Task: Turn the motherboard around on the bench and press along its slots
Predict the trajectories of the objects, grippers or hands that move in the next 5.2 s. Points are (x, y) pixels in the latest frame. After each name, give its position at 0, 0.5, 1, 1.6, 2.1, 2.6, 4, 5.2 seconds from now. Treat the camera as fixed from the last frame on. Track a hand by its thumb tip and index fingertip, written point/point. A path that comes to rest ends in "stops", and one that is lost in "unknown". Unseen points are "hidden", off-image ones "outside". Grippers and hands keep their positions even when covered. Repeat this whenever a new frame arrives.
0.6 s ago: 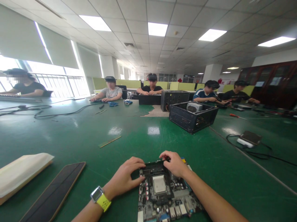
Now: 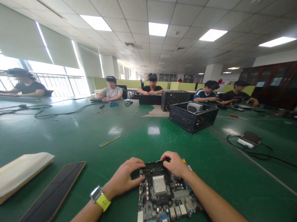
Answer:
left hand: (144, 178)/(148, 168) (143, 177)/(148, 169) (143, 177)/(147, 170) (144, 178)/(148, 169) (144, 177)/(147, 170) (140, 168)/(143, 165) (145, 182)/(149, 172) (146, 188)/(150, 168)
right hand: (165, 163)/(162, 163) (165, 163)/(162, 163) (165, 163)/(161, 162) (166, 163)/(161, 161) (130, 213)/(141, 196) outside/(139, 212) (147, 184)/(147, 181) (169, 163)/(165, 163)

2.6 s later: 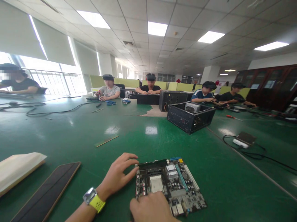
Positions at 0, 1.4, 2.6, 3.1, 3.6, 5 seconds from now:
black computer motherboard: (165, 186) (164, 190) (164, 189) (164, 188) (168, 186) (170, 189)
left hand: (137, 168)/(140, 165) (142, 182)/(147, 172) (143, 189)/(147, 168) (141, 181)/(145, 168) (135, 166)/(137, 164) (144, 188)/(148, 172)
right hand: outside/(135, 213) (144, 185)/(144, 181) (166, 163)/(162, 163) (158, 168)/(157, 167) (136, 210)/(143, 202) (163, 168)/(162, 163)

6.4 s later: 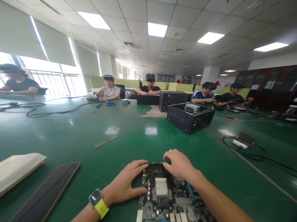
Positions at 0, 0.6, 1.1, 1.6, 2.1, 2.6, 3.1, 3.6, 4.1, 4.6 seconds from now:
black computer motherboard: (169, 191) (174, 185) (204, 154) (161, 191) (162, 192) (161, 191) (185, 167) (201, 151) (161, 190) (160, 192)
left hand: (146, 192)/(150, 166) (138, 174)/(143, 166) (140, 177)/(143, 167) (139, 175)/(139, 176) (140, 177)/(147, 168) (140, 177)/(145, 171) (137, 169)/(141, 167) (137, 170)/(141, 167) (141, 177)/(145, 162) (141, 179)/(142, 174)
right hand: (165, 164)/(165, 164) (145, 210)/(147, 202) (185, 156)/(185, 154) (147, 188)/(146, 185) (163, 164)/(161, 165) (156, 171)/(156, 168) unknown

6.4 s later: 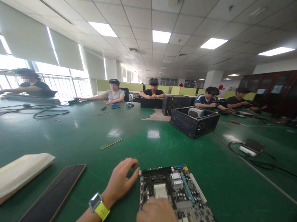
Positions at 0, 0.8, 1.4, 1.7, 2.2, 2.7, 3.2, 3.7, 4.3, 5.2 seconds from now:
black computer motherboard: (170, 194) (201, 160) (167, 192) (167, 192) (166, 192) (169, 191) (203, 152) (177, 181) (166, 197) (165, 197)
left hand: (138, 169)/(138, 168) (138, 170)/(139, 169) (144, 187)/(150, 173) (144, 187)/(150, 170) (145, 187)/(149, 170) (142, 174)/(144, 165) (142, 174)/(144, 165) (145, 180)/(148, 172) (146, 187)/(149, 173) (146, 186)/(149, 173)
right hand: outside/(143, 217) (180, 165)/(184, 169) (166, 168)/(164, 161) (167, 166)/(165, 167) (162, 170)/(162, 166) outside/(140, 220) (187, 156)/(187, 157) (155, 203)/(153, 200) (167, 168)/(165, 169) (168, 168)/(163, 168)

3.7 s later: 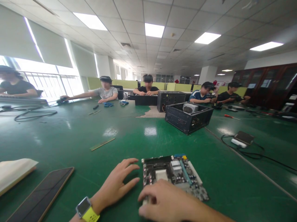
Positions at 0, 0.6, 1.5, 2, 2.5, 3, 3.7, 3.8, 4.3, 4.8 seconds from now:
black computer motherboard: (169, 178) (159, 194) (159, 194) (158, 194) (158, 193) (158, 193) (205, 155) (199, 155) (153, 192) (154, 192)
left hand: (137, 179)/(141, 170) (139, 186)/(142, 172) (138, 185)/(141, 172) (139, 186)/(143, 172) (136, 179)/(140, 170) (133, 172)/(136, 170) (132, 173)/(136, 167) (133, 173)/(136, 167) (135, 180)/(136, 177) (135, 176)/(137, 169)
right hand: (146, 202)/(145, 199) (161, 165)/(159, 166) (161, 165)/(157, 165) (161, 165)/(158, 166) (146, 184)/(145, 178) outside (183, 152)/(184, 152) (178, 157)/(180, 158) (146, 178)/(144, 174) (159, 164)/(157, 165)

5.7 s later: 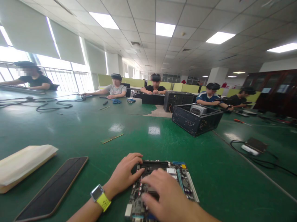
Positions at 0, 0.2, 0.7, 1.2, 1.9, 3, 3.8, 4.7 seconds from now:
black computer motherboard: (162, 189) (163, 189) (166, 185) (200, 159) (166, 187) (163, 187) stops
left hand: (142, 169)/(143, 166) (140, 165)/(142, 163) (141, 165)/(142, 162) (140, 165)/(142, 163) (146, 177)/(149, 172) (147, 178)/(148, 167) (147, 178)/(147, 167) (147, 178)/(144, 165)
right hand: (145, 195)/(143, 185) outside/(120, 211) outside/(134, 212) (177, 156)/(177, 157) (145, 197)/(143, 196) (164, 162)/(163, 161) (166, 161)/(163, 162) (166, 161)/(163, 162)

